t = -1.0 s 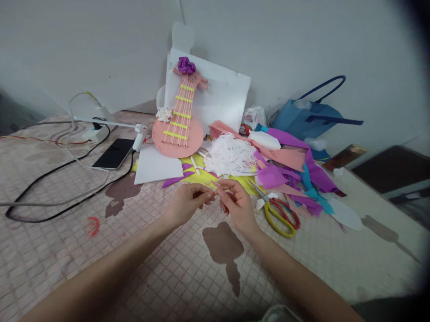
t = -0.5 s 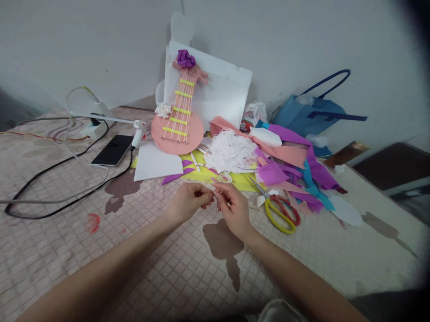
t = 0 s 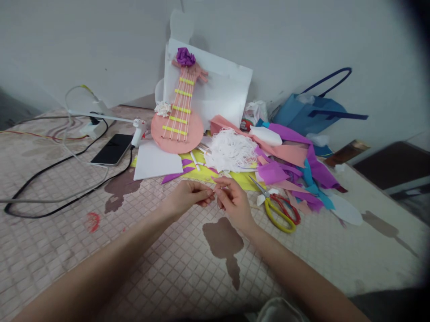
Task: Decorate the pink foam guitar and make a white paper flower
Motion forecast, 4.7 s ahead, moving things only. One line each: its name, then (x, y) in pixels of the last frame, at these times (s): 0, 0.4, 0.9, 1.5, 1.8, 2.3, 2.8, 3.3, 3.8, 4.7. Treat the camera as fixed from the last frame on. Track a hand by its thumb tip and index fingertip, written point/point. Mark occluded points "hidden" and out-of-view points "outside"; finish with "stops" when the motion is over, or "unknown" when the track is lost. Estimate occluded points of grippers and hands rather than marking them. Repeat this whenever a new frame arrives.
thin pink paper strip: (214, 191) (212, 183) (218, 188) (220, 190) (220, 192) (217, 192) (218, 191) (215, 191) (214, 187) (254, 191)
left hand: (214, 194)/(214, 198) (199, 182)/(197, 192) (213, 193)/(210, 197) (223, 195)/(219, 204) (221, 195)/(222, 203) (218, 198)/(218, 208) (218, 195)/(219, 202) (217, 198)/(215, 204) (214, 191)/(207, 201) (231, 194)/(232, 191)
right hand: (218, 191)/(215, 183) (230, 180)/(235, 191) (226, 182)/(219, 190) (222, 190)/(218, 188) (224, 186)/(222, 185) (220, 191)/(217, 192) (221, 186)/(222, 187) (217, 190)/(217, 191) (224, 187)/(224, 184) (290, 196)/(289, 205)

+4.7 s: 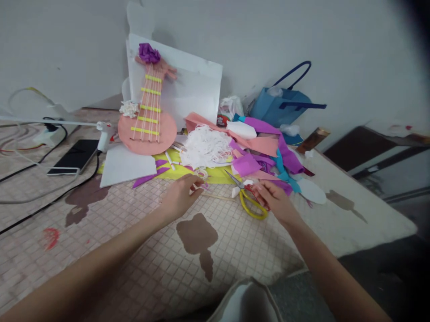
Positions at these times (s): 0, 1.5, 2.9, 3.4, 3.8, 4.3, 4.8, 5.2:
thin pink paper strip: (225, 184) (194, 193) stops
left hand: (202, 190)/(204, 187) (194, 200)/(191, 203) (197, 197)/(196, 204) (199, 196)/(197, 202) (200, 197)/(199, 201) (202, 198)/(199, 202) (200, 197)/(198, 203) (195, 192)/(191, 201)
right hand: (257, 185)/(258, 193) (197, 192)/(195, 194) (198, 191)/(199, 193) (198, 189)/(199, 191) (199, 187)/(203, 188) (199, 190)/(202, 190) (199, 188)/(198, 187) (203, 185)/(204, 198)

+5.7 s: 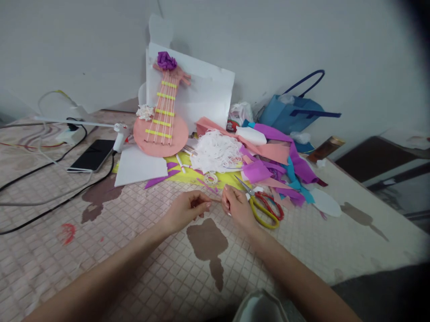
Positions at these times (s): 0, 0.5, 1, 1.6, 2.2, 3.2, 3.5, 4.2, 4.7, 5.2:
thin pink paper strip: (216, 201) (210, 192) (209, 190) (207, 193) (220, 189) (211, 173) (212, 176) (214, 186) (215, 188) (214, 190)
left hand: (212, 205)/(209, 207) (206, 195)/(205, 200) (201, 190)/(202, 197) (199, 194)/(197, 200) (198, 194)/(199, 192) (207, 179)/(209, 172) (210, 179)/(208, 182) (213, 188)/(212, 189) (216, 192)/(217, 197) (214, 193)/(215, 199)
right hand: (225, 186)/(223, 203) (219, 193)/(202, 193) (217, 196)/(203, 188) (211, 204)/(203, 190) (240, 194)/(237, 190) (215, 172)/(212, 179) (216, 174)/(213, 183) (222, 183)/(219, 180) (219, 187)/(218, 183) (217, 191)/(215, 190)

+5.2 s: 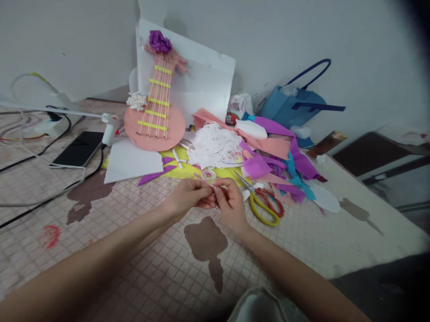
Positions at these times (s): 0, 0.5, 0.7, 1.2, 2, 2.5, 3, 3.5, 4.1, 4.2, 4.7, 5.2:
left hand: (213, 191)/(214, 198) (216, 189)/(216, 195) (215, 190)/(215, 196) (215, 191)/(214, 195) (216, 199)/(214, 202) (216, 198)/(215, 202) (216, 199)/(213, 203) (214, 199)/(212, 200) (213, 199)/(213, 200) (212, 201)/(212, 201) (214, 199)/(214, 199) (212, 197)/(208, 201)

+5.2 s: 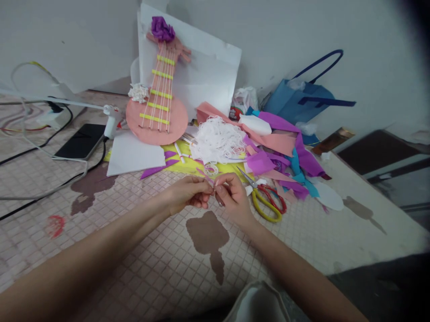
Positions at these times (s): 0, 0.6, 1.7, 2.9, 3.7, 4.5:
left hand: (215, 191)/(211, 195) (211, 180)/(204, 191) (213, 189)/(209, 195) (210, 182)/(201, 194) (218, 191)/(217, 193) (217, 196)/(216, 195)

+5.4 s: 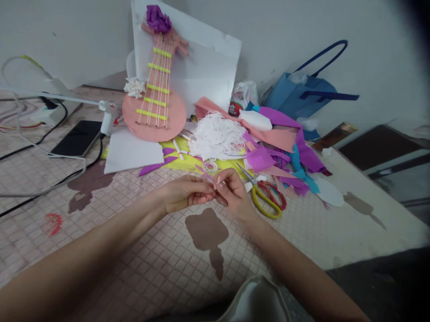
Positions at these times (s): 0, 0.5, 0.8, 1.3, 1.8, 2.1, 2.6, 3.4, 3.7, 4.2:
scissors with yellow and red handles: (263, 192) (263, 192) (263, 192) (263, 192) (263, 192) (263, 192) (265, 189) (284, 189) (289, 192) (293, 195)
small white paper piece: (249, 186) (249, 186) (249, 186) (249, 186) (249, 186) (249, 186) (249, 186) (258, 180) stops
left hand: (215, 191)/(216, 191) (215, 192)/(215, 192) (214, 192)/(215, 194) (208, 193)/(206, 197) (209, 182)/(210, 185) (209, 179)/(203, 186) (229, 174)/(227, 177) (249, 187)/(251, 186) (249, 188)/(251, 184) (255, 189)/(254, 177)
right hand: (219, 184)/(221, 183) (219, 184)/(221, 182) (217, 185)/(219, 183) (216, 185)/(218, 184) (221, 178)/(221, 176) (219, 185)/(218, 182) (269, 194)/(269, 185) (277, 192)/(279, 183) (285, 196)/(288, 187) (291, 202)/(296, 191)

